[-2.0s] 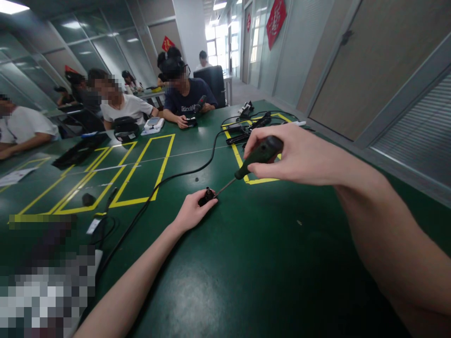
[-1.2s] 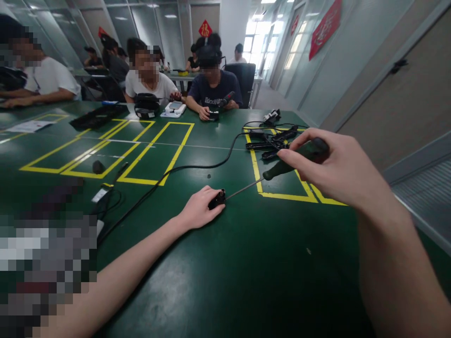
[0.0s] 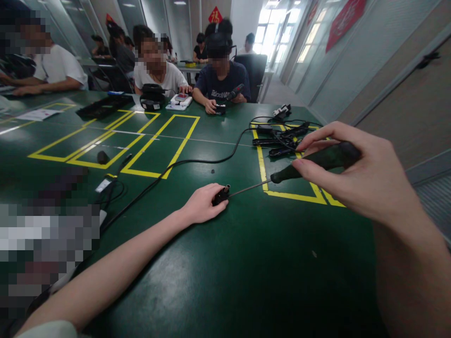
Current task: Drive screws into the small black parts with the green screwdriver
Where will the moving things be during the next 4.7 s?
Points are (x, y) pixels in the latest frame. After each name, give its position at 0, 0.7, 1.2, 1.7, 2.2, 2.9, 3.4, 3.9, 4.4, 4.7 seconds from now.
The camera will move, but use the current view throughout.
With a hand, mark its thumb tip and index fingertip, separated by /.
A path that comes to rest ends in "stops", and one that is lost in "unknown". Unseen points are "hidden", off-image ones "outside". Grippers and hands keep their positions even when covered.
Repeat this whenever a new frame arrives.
green screwdriver: (290, 173) (285, 166) (287, 167) (290, 170) (290, 172) (290, 170) (290, 171) (290, 161) (290, 161) (281, 164)
right hand: (294, 162)/(300, 156) (290, 157)/(299, 147) (301, 149)/(306, 152) (304, 158)/(301, 160) (294, 156)/(301, 155) (294, 157)/(302, 153) (288, 158)/(297, 156) (295, 157)/(307, 144) (296, 158)/(310, 142) (287, 162)/(299, 147)

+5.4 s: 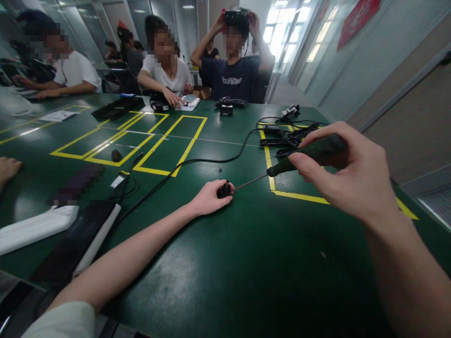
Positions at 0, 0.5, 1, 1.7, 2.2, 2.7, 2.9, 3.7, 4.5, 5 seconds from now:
green screwdriver: (285, 165) (286, 172) (286, 169) (286, 168) (281, 168) (282, 171) (283, 174) (280, 169) (302, 164) (302, 165)
small black plastic part: (224, 190) (224, 190) (224, 190) (220, 186) (222, 188) (222, 188) (222, 188) (222, 188) (160, 163) (147, 170)
left hand: (230, 198)/(234, 193) (230, 198)/(233, 193) (230, 198)/(233, 193) (231, 195)/(227, 189) (230, 197)/(232, 190) (230, 196)/(231, 190) (230, 196)/(231, 190) (231, 193)/(231, 190) (169, 166)/(164, 160) (156, 168)/(128, 145)
right hand: (286, 159)/(300, 153) (289, 161)/(297, 160) (288, 157)/(299, 161) (290, 159)/(297, 159) (285, 162)/(291, 159) (288, 165)/(293, 164) (278, 161)/(292, 168) (281, 163)/(286, 165) (311, 151)/(317, 155) (313, 149)/(314, 154)

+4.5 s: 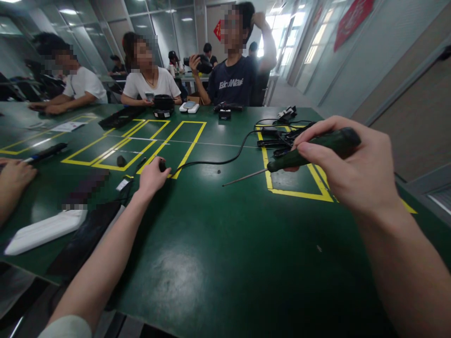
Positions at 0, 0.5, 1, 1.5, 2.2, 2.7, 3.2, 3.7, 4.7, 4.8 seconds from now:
green screwdriver: (288, 161) (288, 162) (289, 161) (291, 159) (292, 157) (301, 161) (305, 165) (291, 174) (286, 178) (286, 179)
small black plastic part: (162, 166) (150, 173) (150, 173) (150, 173) (149, 170) (219, 196) (226, 205) stops
left hand: (170, 169)/(166, 164) (158, 171)/(132, 150) (154, 187)/(127, 172) (168, 177)/(143, 155) (157, 175)/(149, 162) (226, 201)/(228, 187) (230, 215)/(241, 200) (233, 215)/(233, 203) stops
right hand: (294, 148)/(300, 151) (296, 147)/(298, 151) (294, 146)/(297, 150) (299, 142)/(300, 147) (298, 144)/(301, 147) (308, 144)/(311, 148) (307, 146)/(311, 153) (294, 158)/(299, 164) (288, 165)/(295, 171) (287, 163)/(296, 169)

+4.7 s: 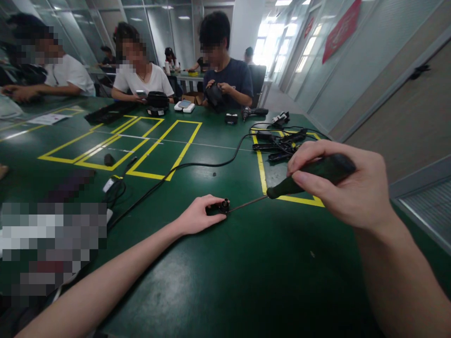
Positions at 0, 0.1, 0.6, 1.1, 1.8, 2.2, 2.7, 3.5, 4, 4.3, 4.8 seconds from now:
right hand: (290, 172)/(297, 178) (289, 171)/(297, 177) (288, 173)/(295, 177) (287, 167)/(295, 165) (308, 166)/(300, 163) (297, 159)/(303, 167) (298, 160)/(302, 165) (303, 152)/(306, 163) (301, 164)/(300, 167) (292, 162)/(302, 170) (290, 170)/(298, 169)

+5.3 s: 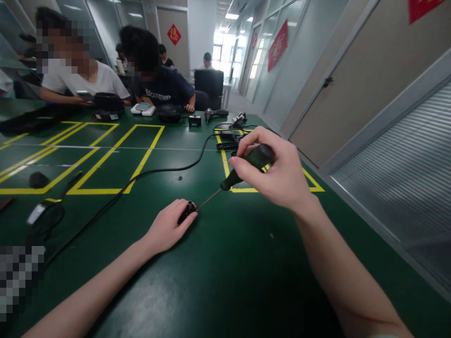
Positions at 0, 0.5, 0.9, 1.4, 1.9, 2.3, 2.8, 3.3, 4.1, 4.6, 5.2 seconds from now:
left hand: (196, 213)/(194, 214) (196, 214)/(194, 214) (196, 214)/(194, 215) (196, 216)/(194, 215) (194, 220)/(196, 213) (200, 220)/(190, 216) stops
right hand: (229, 161)/(240, 160) (229, 163)/(241, 160) (232, 173)/(240, 170) (231, 172)/(235, 168) (223, 166)/(236, 173) (227, 160)/(238, 163) (215, 170)/(230, 171) (224, 170)/(231, 172) (222, 175)/(232, 178) (225, 171)/(240, 172) (231, 169)/(239, 168)

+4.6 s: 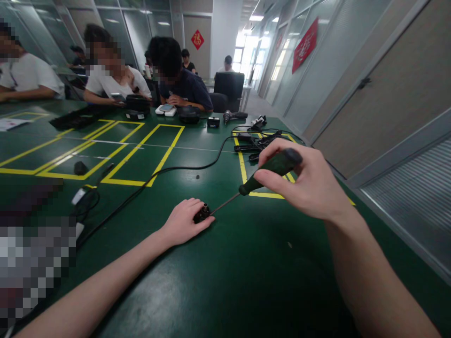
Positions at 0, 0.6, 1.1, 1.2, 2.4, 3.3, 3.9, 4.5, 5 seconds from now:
right hand: (248, 170)/(263, 174) (255, 169)/(263, 169) (257, 169)/(264, 173) (257, 165)/(264, 171) (257, 166)/(264, 167) (253, 164)/(263, 169) (260, 166)/(262, 165) (250, 173)/(260, 175) (256, 166)/(267, 168)

